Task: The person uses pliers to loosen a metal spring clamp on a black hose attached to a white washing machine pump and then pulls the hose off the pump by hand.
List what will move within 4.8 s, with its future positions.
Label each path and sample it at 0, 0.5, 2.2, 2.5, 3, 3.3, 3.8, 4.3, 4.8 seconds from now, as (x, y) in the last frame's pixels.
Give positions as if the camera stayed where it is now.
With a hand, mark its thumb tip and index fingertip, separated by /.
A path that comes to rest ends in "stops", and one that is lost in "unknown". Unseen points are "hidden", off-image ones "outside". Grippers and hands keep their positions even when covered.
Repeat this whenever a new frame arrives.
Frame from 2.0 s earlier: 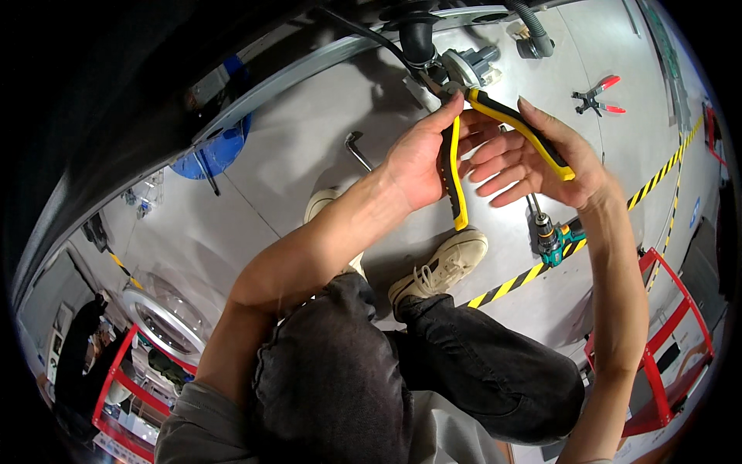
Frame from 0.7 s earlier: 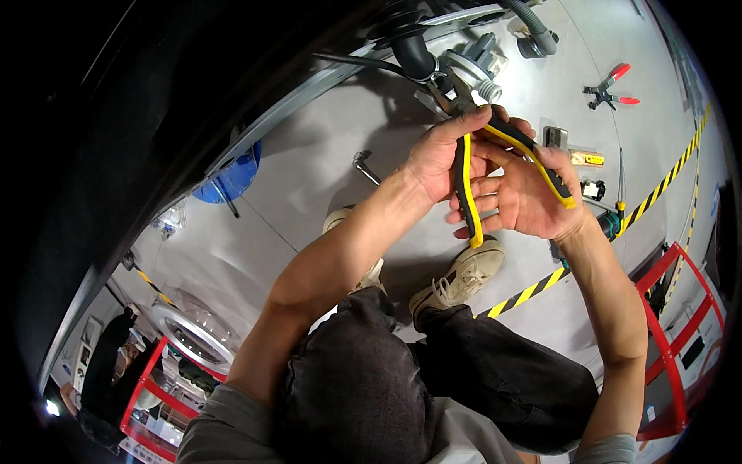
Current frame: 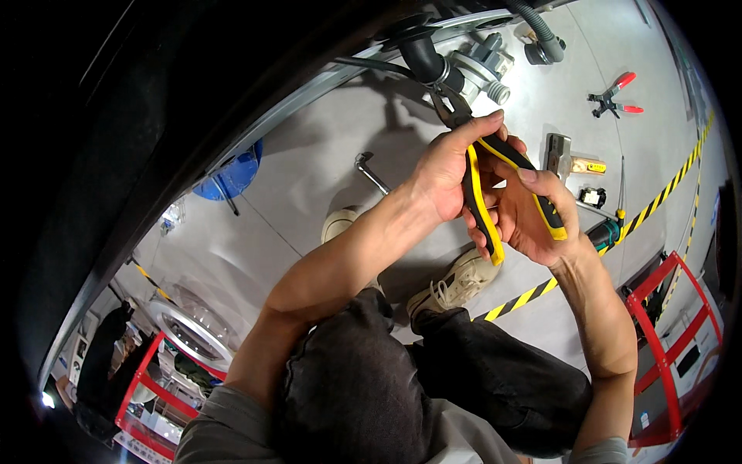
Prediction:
yellow and black pliers: (483, 154) (488, 159) (485, 159) (491, 159) (497, 199) (517, 187) (513, 169) stops
white washing machine pump: (480, 74) (480, 74) (480, 74) (480, 74) (480, 74) (470, 78) (471, 112) (485, 111) (483, 106)
left hand: (492, 114)/(494, 134) (503, 126)/(500, 144) (443, 71)/(420, 53) (438, 74)/(415, 54) (432, 115)/(412, 95) (466, 118)/(430, 76) (465, 137)/(452, 106) (469, 131)/(466, 107) (472, 130)/(464, 102)
right hand: (525, 164)/(472, 176) (526, 177)/(480, 195) (510, 195)/(480, 175) (514, 200)/(485, 173) (520, 245)/(497, 218) (529, 227)/(513, 217) (512, 196)/(515, 194) (507, 203)/(516, 177) (505, 189)/(512, 185)

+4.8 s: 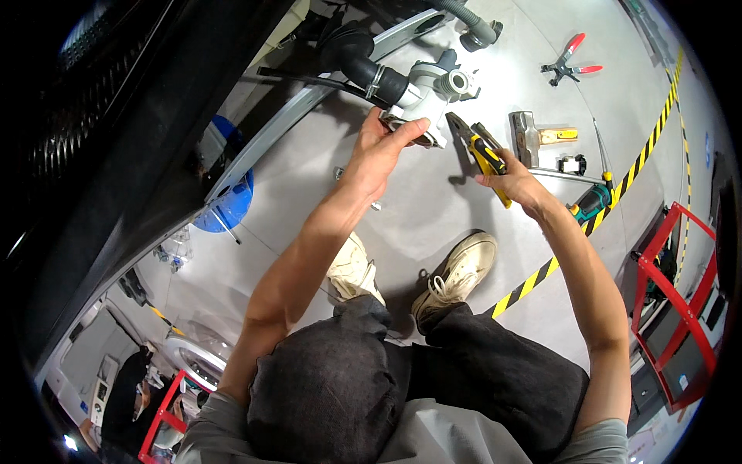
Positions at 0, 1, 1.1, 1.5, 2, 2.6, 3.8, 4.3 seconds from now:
yellow and black pliers: (482, 151) (412, 154) (407, 154) (398, 154) (397, 148) stops
metal spring clamp: (374, 82) (383, 81) (382, 81) (384, 83) (384, 82) (385, 82) stops
left hand: (423, 121)/(415, 101) (433, 132)/(412, 115) (431, 130)/(410, 115) (433, 130)/(406, 120) (433, 129)/(412, 115) (425, 126)/(415, 108) stops
right hand: (480, 176)/(488, 171) (436, 199)/(413, 175) (429, 193)/(406, 178) (425, 190)/(397, 176) (431, 185)/(399, 163) (445, 184)/(418, 170) (445, 176)/(408, 173) (446, 179)/(409, 172)

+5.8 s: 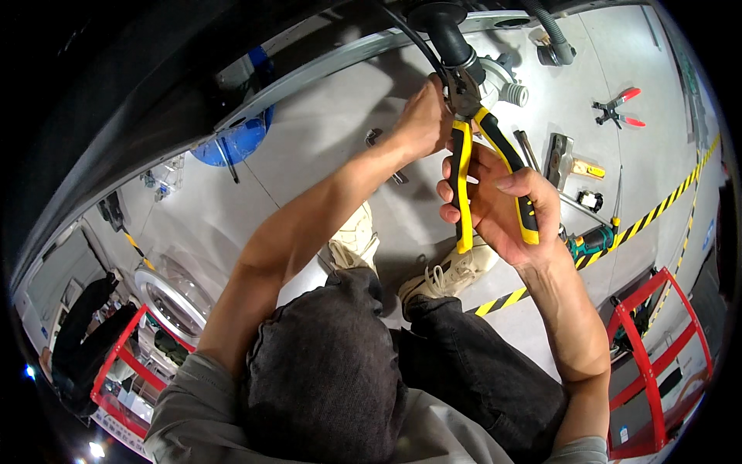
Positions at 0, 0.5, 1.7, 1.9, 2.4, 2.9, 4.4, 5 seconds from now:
yellow and black pliers: (477, 136) (502, 130) (501, 134) (500, 135) (505, 130) (521, 124) (522, 128) (521, 108)
white washing machine pump: (492, 88) (488, 83) (471, 87) (469, 89) (471, 88) (461, 89) (474, 102) (482, 102)
black rubber hose: (448, 42) (442, 39) (431, 43) (430, 42) (432, 42) (432, 43) (440, 43) (446, 36)
left hand: (471, 110)/(461, 92) (478, 120)/(453, 89) (456, 117)/(421, 48) (449, 106)/(427, 58) (448, 99)/(429, 64) (444, 99)/(427, 66) (467, 99)/(434, 65) (483, 100)/(440, 61)
right hand: (510, 181)/(451, 146) (555, 156)/(486, 142) (546, 157)/(473, 137) (546, 154)/(474, 135) (548, 144)/(486, 131) (569, 131)/(503, 135) (528, 178)/(543, 130) (532, 154)/(562, 104)

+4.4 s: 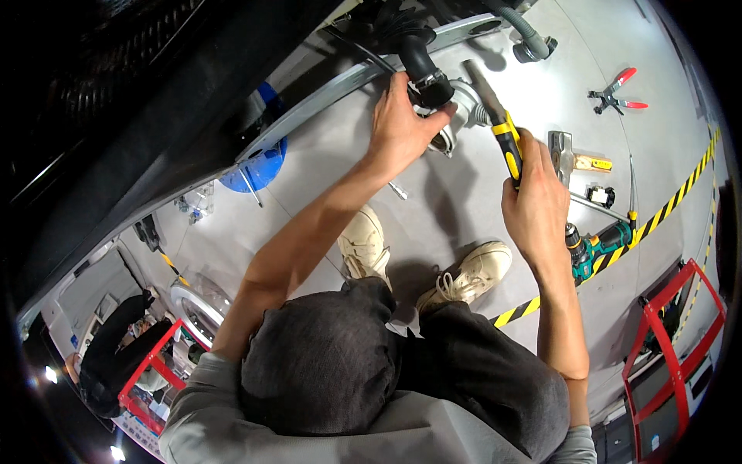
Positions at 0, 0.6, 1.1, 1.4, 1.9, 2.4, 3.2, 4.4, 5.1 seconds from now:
yellow and black pliers: (503, 130) (502, 111) (491, 113) (487, 113) (482, 117) (481, 120) (489, 132) (440, 147) (530, 108)
white washing machine pump: (459, 113) (466, 111) (459, 113) (457, 114) (454, 117) (452, 119) (464, 110) (466, 97) (478, 87)
metal spring clamp: (429, 80) (436, 71) (435, 72) (434, 71) (428, 73) (425, 72) (432, 71) (430, 75) (412, 61)
left hand: (451, 111)/(418, 84) (466, 110)/(422, 79) (461, 110)/(418, 80) (457, 107)/(421, 81) (451, 108)/(416, 85) (448, 110)/(414, 81) (451, 107)/(418, 78) (453, 110)/(428, 83) (439, 84)/(436, 68)
right hand: (516, 179)/(524, 129) (522, 155)/(540, 98) (500, 152)/(521, 97) (486, 143)/(515, 100) (477, 141)/(505, 103) (481, 146)/(496, 117) (490, 159)/(506, 136) (459, 169)/(415, 162) (501, 102)/(506, 101)

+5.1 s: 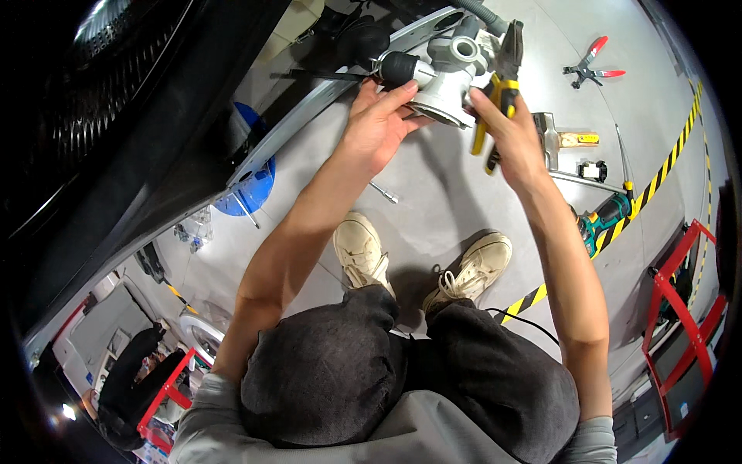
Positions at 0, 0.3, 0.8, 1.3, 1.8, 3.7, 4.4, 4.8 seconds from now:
yellow and black pliers: (503, 93) (497, 82) (496, 61) (484, 49) (473, 41) (466, 132) (443, 133) (436, 128)
white washing machine pump: (449, 81) (450, 73) (448, 66) (443, 58) (438, 50) (456, 80) (451, 81) (449, 81)
black rubber hose: (387, 65) (389, 61) (398, 64) (403, 65) (402, 63) (388, 59) stops
metal spring clamp: (380, 66) (383, 59) hidden hidden hidden (404, 70) stops
left hand: (410, 83)/(405, 69) (413, 82)/(407, 70) (389, 78)/(403, 43) (391, 74)/(395, 55) (384, 76)/(379, 64) (434, 89)/(416, 73) (419, 98)/(412, 76) (419, 97)/(413, 78)
right hand: (472, 91)/(479, 91) (459, 80)/(473, 74) (455, 79)/(474, 61) (445, 69)/(471, 48) (448, 61)/(464, 29) (473, 157)/(458, 136) (460, 148)/(431, 130) (458, 144)/(426, 126)

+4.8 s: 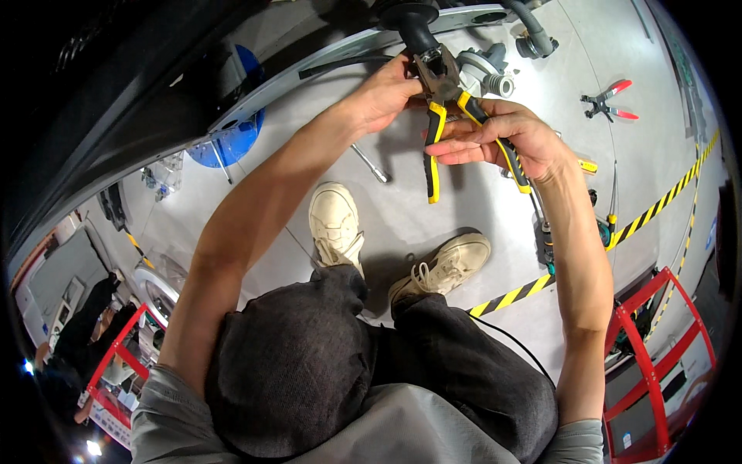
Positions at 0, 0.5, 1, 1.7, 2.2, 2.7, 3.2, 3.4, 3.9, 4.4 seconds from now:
yellow and black pliers: (454, 116) (453, 113) (449, 122) (485, 182) (550, 90) (515, 66) (503, 69) (505, 69) (499, 70) (505, 68)
white washing machine pump: (475, 74) (476, 76) (476, 79) (466, 79) (474, 78) (479, 81) (481, 84) stops
black rubber hose: (417, 34) (418, 33) (414, 35) (423, 39) (430, 30) stops
metal spring clamp: (430, 52) (430, 52) (425, 58) (437, 59) (447, 48) (447, 47) (450, 44) (448, 42) stops
left hand: (441, 81)/(438, 61) (436, 80)/(439, 60) (430, 87)/(436, 68) (457, 83)/(442, 60) (469, 67)/(453, 59) (461, 68)/(449, 58) (465, 66)/(450, 55) (467, 65)/(449, 54) (463, 65)/(449, 54) (473, 55)/(459, 57)
right hand: (476, 138)/(443, 112) (471, 124)/(428, 106) (451, 124)/(423, 120) (485, 212)/(456, 166) (567, 129)/(557, 74) (521, 103)/(525, 63) (509, 93)/(518, 48) (504, 95)/(517, 50) (505, 96)/(510, 61) (506, 86)/(510, 61)

